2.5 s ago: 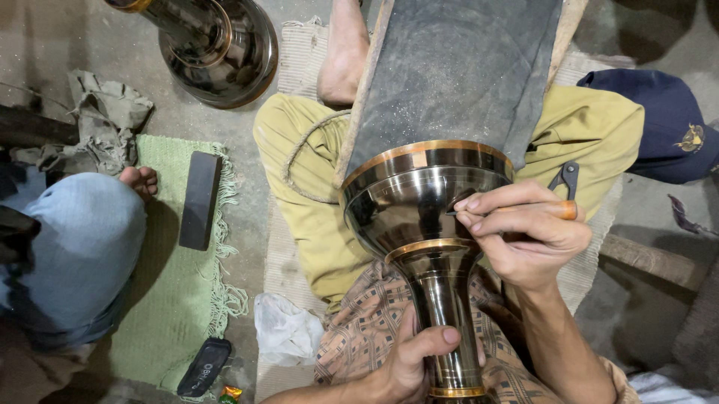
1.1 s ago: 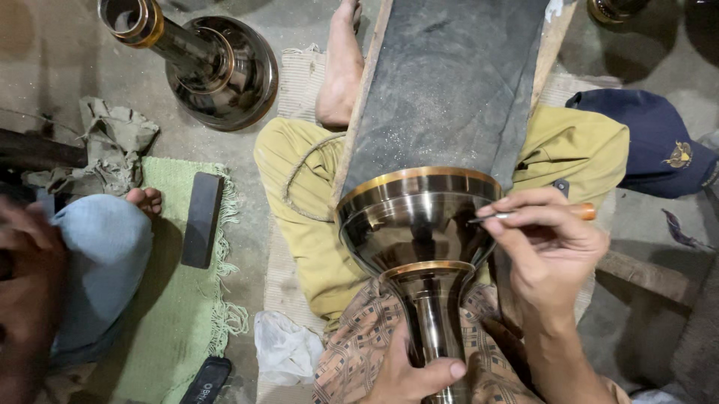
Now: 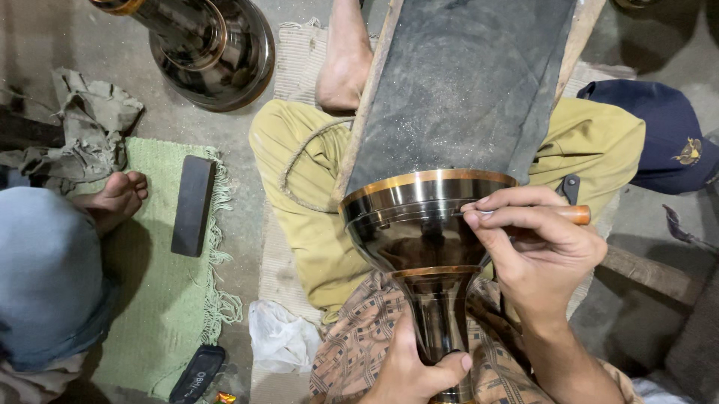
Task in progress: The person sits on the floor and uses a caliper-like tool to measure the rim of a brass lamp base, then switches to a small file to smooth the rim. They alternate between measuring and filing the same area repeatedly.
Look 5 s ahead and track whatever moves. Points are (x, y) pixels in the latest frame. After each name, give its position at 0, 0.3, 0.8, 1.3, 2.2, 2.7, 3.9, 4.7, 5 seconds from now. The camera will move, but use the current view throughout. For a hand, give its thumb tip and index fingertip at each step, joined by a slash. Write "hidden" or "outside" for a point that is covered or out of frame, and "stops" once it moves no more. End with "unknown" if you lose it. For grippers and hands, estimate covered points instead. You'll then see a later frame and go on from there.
small metal file with orange handle: (526, 213) (526, 215) (524, 217) (523, 219) (519, 229) (517, 238) (555, 210) (528, 206) (527, 208)
left hand: (466, 358)/(444, 298) (468, 359)/(449, 301) (467, 360)/(448, 301) (472, 363)/(452, 303) (474, 367)/(463, 314) (474, 368)/(462, 326) (459, 356)/(463, 315) (463, 358)/(461, 319) (462, 357)/(461, 323)
right hand: (471, 211)/(481, 214) (471, 211)/(482, 219) (470, 214)/(482, 223) (468, 217)/(482, 226) (467, 227)/(481, 238) (466, 238)/(479, 248) (514, 214)/(528, 219) (480, 208)/(490, 209) (476, 209)/(490, 217)

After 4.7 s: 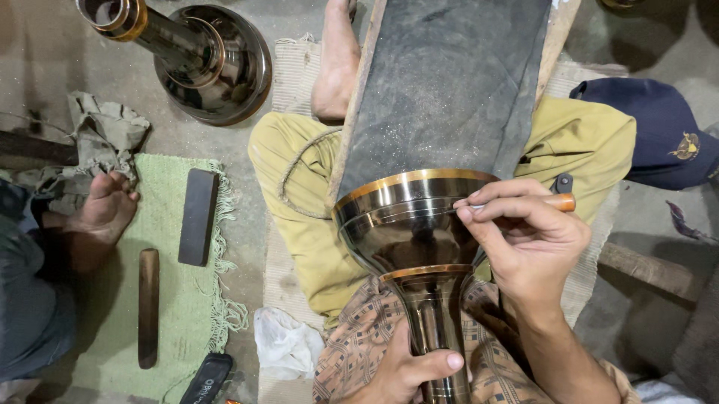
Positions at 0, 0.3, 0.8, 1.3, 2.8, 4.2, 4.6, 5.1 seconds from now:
small metal file with orange handle: (513, 205) (513, 207) (511, 207) (513, 207) (512, 225) (521, 212) (525, 211) (516, 208)
left hand: (458, 357)/(458, 320) (457, 357)/(458, 324) (456, 357)/(461, 323) (456, 357)/(461, 327) (459, 359)/(461, 321) (460, 364)/(447, 305) (449, 362)/(445, 316) (452, 362)/(446, 317)
right hand: (467, 209)/(476, 209) (464, 210)/(477, 217) (464, 210)/(476, 219) (465, 207)/(477, 218) (462, 227)/(476, 238) (481, 216)/(493, 227) (483, 213)/(494, 222) (467, 209)/(479, 216)

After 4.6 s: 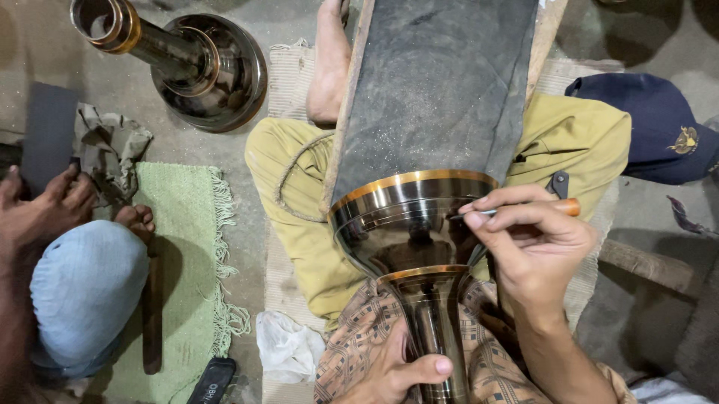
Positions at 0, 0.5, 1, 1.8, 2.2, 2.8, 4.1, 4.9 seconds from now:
small metal file with orange handle: (516, 211) (506, 208) (505, 208) (506, 211) (505, 213) (505, 222) (504, 232) (501, 238)
right hand: (475, 214)/(485, 223) (458, 210)/(471, 217) (460, 210)/(472, 219) (458, 212)/(471, 222) (458, 214)/(472, 223) (459, 223)/(473, 235) (455, 232)/(472, 247) (454, 239)/(469, 252)

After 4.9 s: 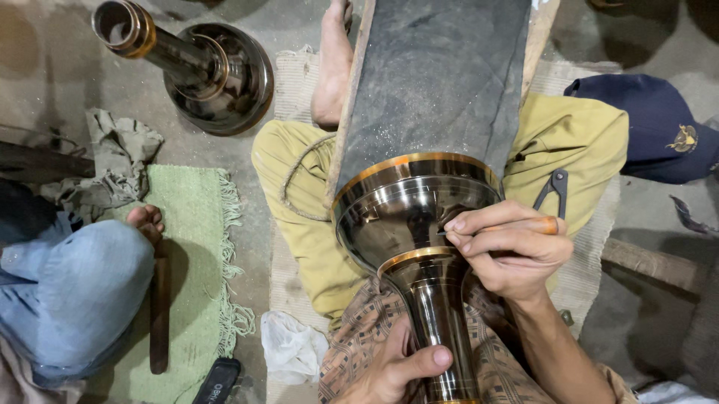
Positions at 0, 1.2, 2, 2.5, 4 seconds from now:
small metal file with orange handle: (499, 229) (507, 307) (523, 312) (555, 229) (507, 203)
left hand: (445, 351)/(455, 318) (454, 358)/(443, 284) (466, 359)/(450, 286) (472, 362)/(430, 287) (473, 366)/(443, 281)
right hand: (454, 231)/(468, 243) (484, 329)/(451, 303) (484, 331)/(472, 301) (512, 241)/(524, 209) (457, 206)/(469, 203)

